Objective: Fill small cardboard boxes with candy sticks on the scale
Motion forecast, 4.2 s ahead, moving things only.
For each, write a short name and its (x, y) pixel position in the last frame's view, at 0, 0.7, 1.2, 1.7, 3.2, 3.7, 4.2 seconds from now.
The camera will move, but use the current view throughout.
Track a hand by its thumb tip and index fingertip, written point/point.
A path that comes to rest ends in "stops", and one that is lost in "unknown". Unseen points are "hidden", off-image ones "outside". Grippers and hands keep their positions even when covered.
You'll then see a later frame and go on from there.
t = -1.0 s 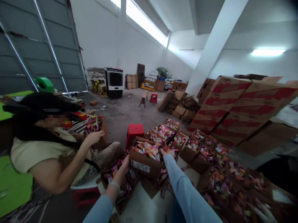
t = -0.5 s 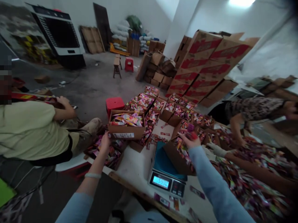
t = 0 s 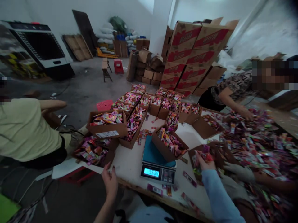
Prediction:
small cardboard box of candy sticks: (169, 144) (169, 144) (169, 144) (169, 144) hidden (151, 116) (132, 109)
handful of wrapped candy sticks: (205, 154) hidden hidden (190, 129) hidden hidden hidden
left hand: (113, 168)/(111, 163) (119, 184)/(115, 180) (126, 176)/(122, 170) (132, 166)/(130, 161) unknown

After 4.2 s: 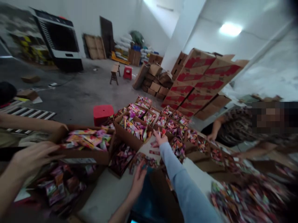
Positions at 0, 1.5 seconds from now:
left hand: (145, 168)/(144, 161) (118, 220)/(115, 211)
right hand: (158, 132)/(158, 135) (214, 202)/(210, 197)

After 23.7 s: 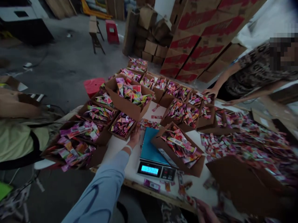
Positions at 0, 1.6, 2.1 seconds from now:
small cardboard box of candy sticks: (179, 147) (136, 150) hidden
left hand: (139, 133)/(139, 127) (103, 155)/(111, 147) (109, 152)/(111, 149)

